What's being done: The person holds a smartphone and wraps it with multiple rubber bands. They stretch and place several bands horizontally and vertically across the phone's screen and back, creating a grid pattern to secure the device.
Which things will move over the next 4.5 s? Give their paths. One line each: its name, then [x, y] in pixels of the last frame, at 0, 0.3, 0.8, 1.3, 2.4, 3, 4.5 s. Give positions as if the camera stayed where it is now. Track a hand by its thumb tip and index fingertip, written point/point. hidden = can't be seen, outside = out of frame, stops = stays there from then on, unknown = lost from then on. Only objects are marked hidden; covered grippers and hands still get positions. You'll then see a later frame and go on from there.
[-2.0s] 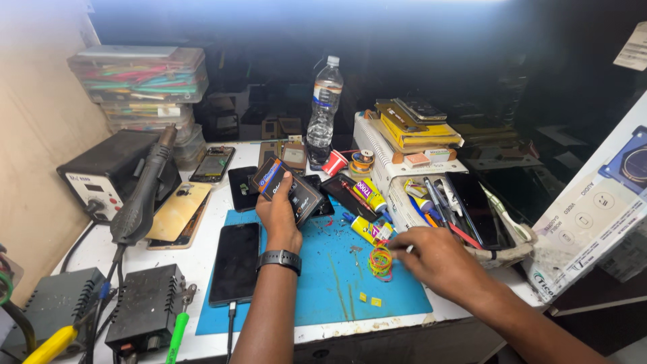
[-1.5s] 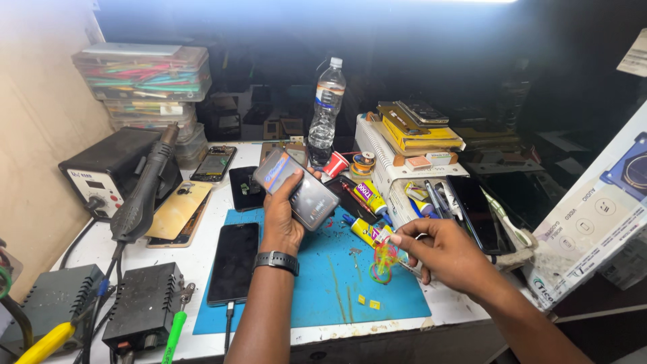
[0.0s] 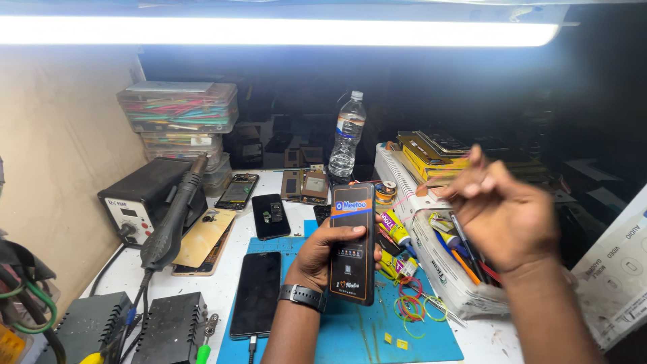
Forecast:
smartphone with printed screen film: [353, 244] [353, 249] [365, 257] [339, 231] [323, 230] [325, 232] [311, 222]
pink-red rubber band: [475, 174] [396, 185] [391, 217] [349, 228] [331, 227] [335, 230] [317, 212]
left hand: [360, 228]/[376, 218] [364, 234]/[379, 218] [385, 259]/[388, 238] [350, 221]/[353, 211] [281, 198]/[331, 201] [282, 196]/[338, 208] [286, 195]/[305, 191]
right hand: [474, 176]/[462, 162] [390, 210]/[402, 155] [384, 244]/[382, 193] [347, 265]/[343, 240] [353, 268]/[353, 237] [352, 274]/[354, 241] [342, 231]/[338, 236]

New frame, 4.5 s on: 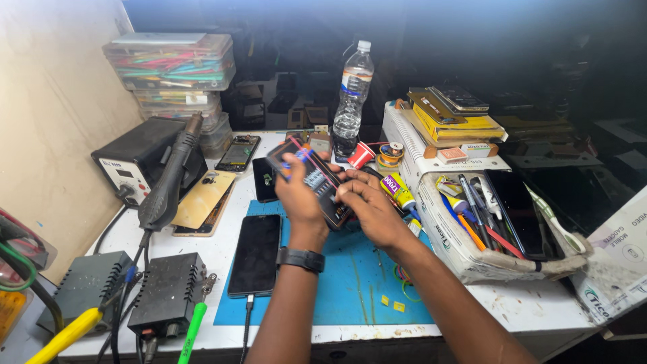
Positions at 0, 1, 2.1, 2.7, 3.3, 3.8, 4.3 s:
smartphone with printed screen film: [312, 183] [309, 170] [382, 208] [382, 209] [383, 210] [327, 196] [322, 194]
pink-red rubber band: [319, 173] [351, 188] [400, 201] [402, 200] [363, 194] [336, 191] [329, 190]
left hand: [286, 154]/[307, 151] [261, 149]/[310, 128] [365, 241]/[384, 173] [363, 240]/[387, 175] [398, 220]/[380, 175] [274, 164]/[331, 158] [269, 181]/[316, 163]
right hand: [345, 193]/[341, 198] [497, 206]/[383, 211] [418, 176]/[392, 194] [487, 122]/[395, 191] [427, 148]/[385, 187] [422, 273]/[386, 228] [408, 202]/[381, 185]

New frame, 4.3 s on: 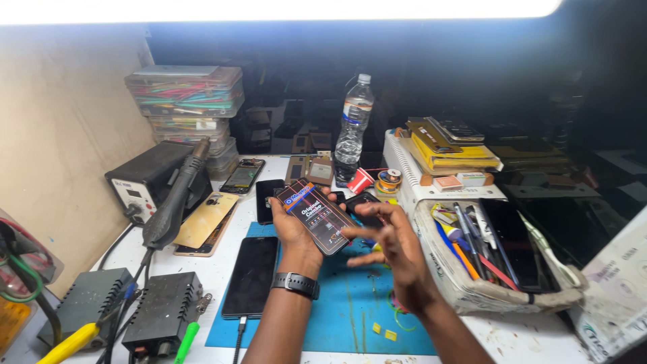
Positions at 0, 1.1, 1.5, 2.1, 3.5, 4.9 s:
smartphone with printed screen film: [318, 215] [307, 220] [309, 216] [371, 214] [314, 219] [328, 221]
pink-red rubber band: [326, 211] [315, 216] [316, 211] [372, 223] [307, 222] [316, 222]
left hand: [268, 201]/[314, 185] [264, 208]/[286, 186] [262, 204]/[304, 185] [309, 182]/[374, 199] [284, 185]/[316, 190] [295, 180]/[356, 200]
right hand: [392, 226]/[370, 208] [343, 243]/[343, 224] [346, 231]/[339, 226] [401, 195]/[398, 190] [414, 275]/[417, 270] [452, 194]/[439, 194]

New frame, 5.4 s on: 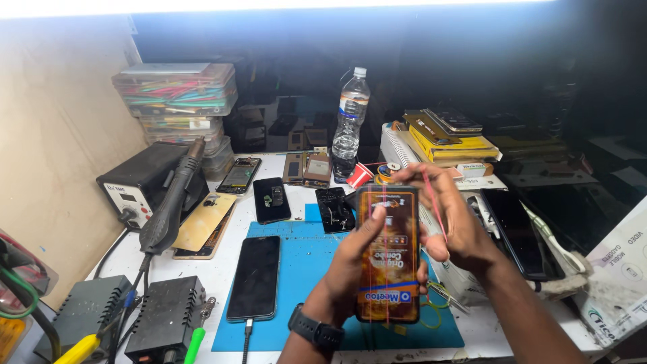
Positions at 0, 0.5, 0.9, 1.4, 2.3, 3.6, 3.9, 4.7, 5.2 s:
smartphone with printed screen film: [388, 254] [380, 232] [327, 204] [306, 206] [303, 213] [301, 212] [258, 219] [225, 215] [236, 214]
pink-red rubber band: [435, 205] [403, 210] [337, 200] [314, 200] [311, 207] [310, 208] [317, 220] [325, 214] [322, 226]
left hand: [376, 206]/[413, 226] [379, 216]/[391, 201] [292, 171]/[333, 175] [264, 185]/[296, 180] [260, 191]/[304, 183] [253, 200]/[298, 189] [210, 236]/[241, 198] [166, 245]/[191, 191] [170, 234]/[201, 176]
right hand: [432, 242]/[412, 162] [384, 287]/[365, 228] [342, 203]/[332, 207] [337, 224]/[333, 202] [333, 245]/[333, 222] [350, 214]/[333, 229] [385, 186]/[358, 225] [451, 174]/[352, 193] [428, 182]/[354, 217]

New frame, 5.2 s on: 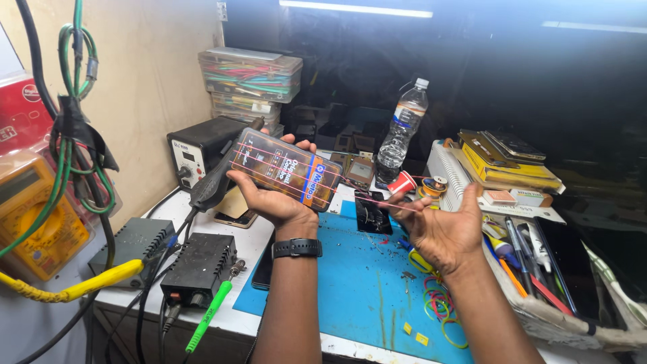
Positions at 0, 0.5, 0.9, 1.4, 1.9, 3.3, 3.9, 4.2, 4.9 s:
smartphone with printed screen film: [284, 170] [297, 167] [319, 168] [368, 193] [387, 209] [386, 219] [362, 196] [352, 196] [354, 195]
pink-red rubber band: [364, 199] [355, 204] [361, 217] [382, 243] [385, 251] [415, 189] [369, 195] [366, 216] [361, 194]
left hand: [222, 172]/[260, 127] [236, 162]/[280, 123] [266, 149]/[317, 124] [383, 173]/[390, 173] [407, 201]/[409, 203] [409, 215]/[417, 205] [353, 156]/[384, 167] [336, 161]/[365, 166] [338, 162]/[364, 169]
right hand: [483, 178]/[397, 200] [438, 167]/[364, 196] [428, 169]/[363, 216] [431, 170]/[394, 191] [436, 167]/[394, 206] [430, 179]/[425, 188] [393, 198]/[392, 181] [395, 257]/[387, 228] [421, 212]/[408, 194]

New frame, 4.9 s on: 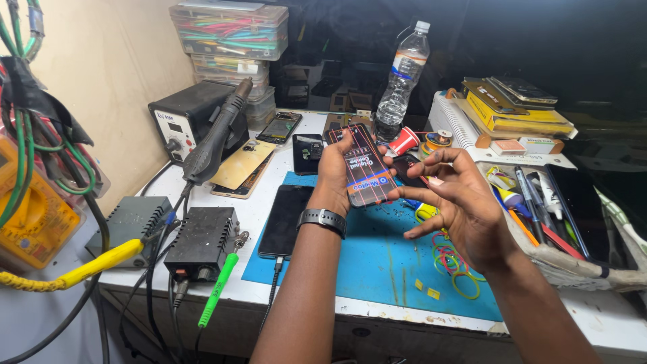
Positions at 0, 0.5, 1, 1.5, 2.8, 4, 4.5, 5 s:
smartphone with printed screen film: [362, 165] [357, 164] [350, 162] [346, 163] [375, 174] [435, 178] [421, 205] [391, 191]
pink-red rubber band: [370, 164] [366, 162] [356, 160] hidden hidden hidden hidden hidden
pink-red rubber band: hidden hidden hidden hidden [419, 156] [459, 151] [447, 198] [416, 182]
left hand: [344, 131]/[372, 137] [341, 129]/[368, 134] [317, 126]/[348, 135] [299, 131]/[342, 141] [344, 116]/[400, 143] [437, 193]/[426, 176] [409, 223]/[398, 210] [408, 201]/[413, 198]
right hand: [443, 177]/[426, 160] [435, 172]/[420, 155] [396, 179]/[392, 166] [445, 161]/[452, 137] [427, 156]/[435, 152] [446, 218]/[449, 120] [438, 244]/[442, 165] [437, 194]/[435, 205]

